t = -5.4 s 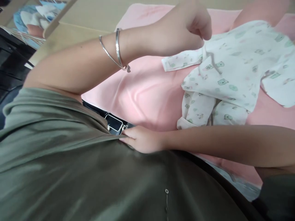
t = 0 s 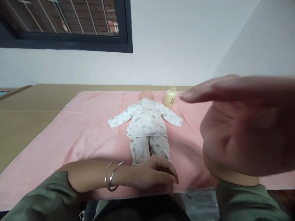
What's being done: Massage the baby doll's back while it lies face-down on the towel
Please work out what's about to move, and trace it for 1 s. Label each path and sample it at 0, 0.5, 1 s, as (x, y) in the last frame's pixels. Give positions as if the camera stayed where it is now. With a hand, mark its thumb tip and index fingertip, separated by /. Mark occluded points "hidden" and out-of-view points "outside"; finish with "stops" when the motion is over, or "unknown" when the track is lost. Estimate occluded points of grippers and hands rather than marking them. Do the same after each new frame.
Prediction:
left hand: (184, 180)/(177, 183) (142, 110)/(145, 115) (153, 82)/(161, 85)
right hand: (221, 106)/(187, 91) (237, 79)/(241, 67) (181, 80)/(178, 80)

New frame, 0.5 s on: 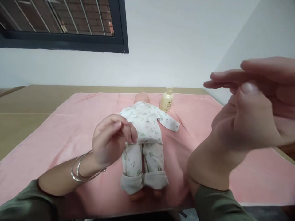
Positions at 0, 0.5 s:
left hand: (125, 118)/(129, 124) (147, 84)/(156, 87)
right hand: (235, 85)/(240, 71) (176, 82)/(174, 82)

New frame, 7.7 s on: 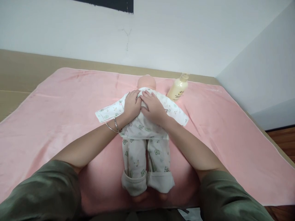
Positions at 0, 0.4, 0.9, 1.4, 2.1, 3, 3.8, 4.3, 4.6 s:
left hand: (139, 97)/(143, 92) (139, 97)/(143, 92) (139, 97)/(143, 92) (139, 97)/(143, 92) (142, 99)/(141, 90) (140, 95)/(140, 93) (144, 98)/(144, 101) (142, 96)/(142, 101) (144, 100)/(145, 103)
right hand: (142, 106)/(138, 96) (143, 106)/(143, 95) (148, 99)/(150, 91) (149, 96)/(149, 86) (150, 95)/(153, 87) (146, 101)/(149, 91) (148, 99)/(151, 91) (148, 100)/(149, 95) (148, 98)/(151, 90)

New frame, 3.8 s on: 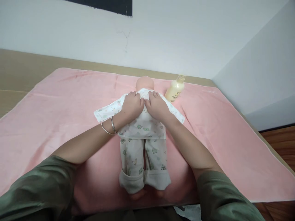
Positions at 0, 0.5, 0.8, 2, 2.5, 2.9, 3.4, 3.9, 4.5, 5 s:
right hand: (145, 99)/(148, 92) (145, 100)/(147, 95) (145, 99)/(149, 91) (144, 99)/(146, 89) (143, 101)/(145, 89) (146, 100)/(148, 92) (147, 97)/(151, 89) (148, 96)/(149, 97) (146, 98)/(148, 98) (144, 103)/(146, 94)

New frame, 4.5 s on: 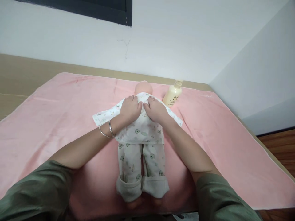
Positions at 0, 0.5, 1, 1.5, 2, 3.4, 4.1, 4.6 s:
right hand: (145, 102)/(146, 102) (142, 107)/(145, 98) (143, 102)/(146, 94) (144, 103)/(146, 95) (143, 105)/(145, 104) (145, 104)/(147, 106) (142, 105)/(142, 100) (144, 102)/(145, 97)

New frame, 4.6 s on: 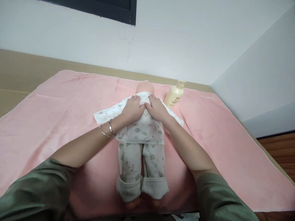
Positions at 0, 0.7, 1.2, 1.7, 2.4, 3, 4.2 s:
left hand: (142, 103)/(142, 103) (143, 104)/(144, 103) (142, 102)/(142, 97) stops
right hand: (146, 102)/(147, 97) (147, 101)/(145, 99) (147, 103)/(143, 96) (147, 103)/(144, 95) (146, 105)/(145, 94) (154, 92)/(151, 83) (172, 87)/(177, 79)

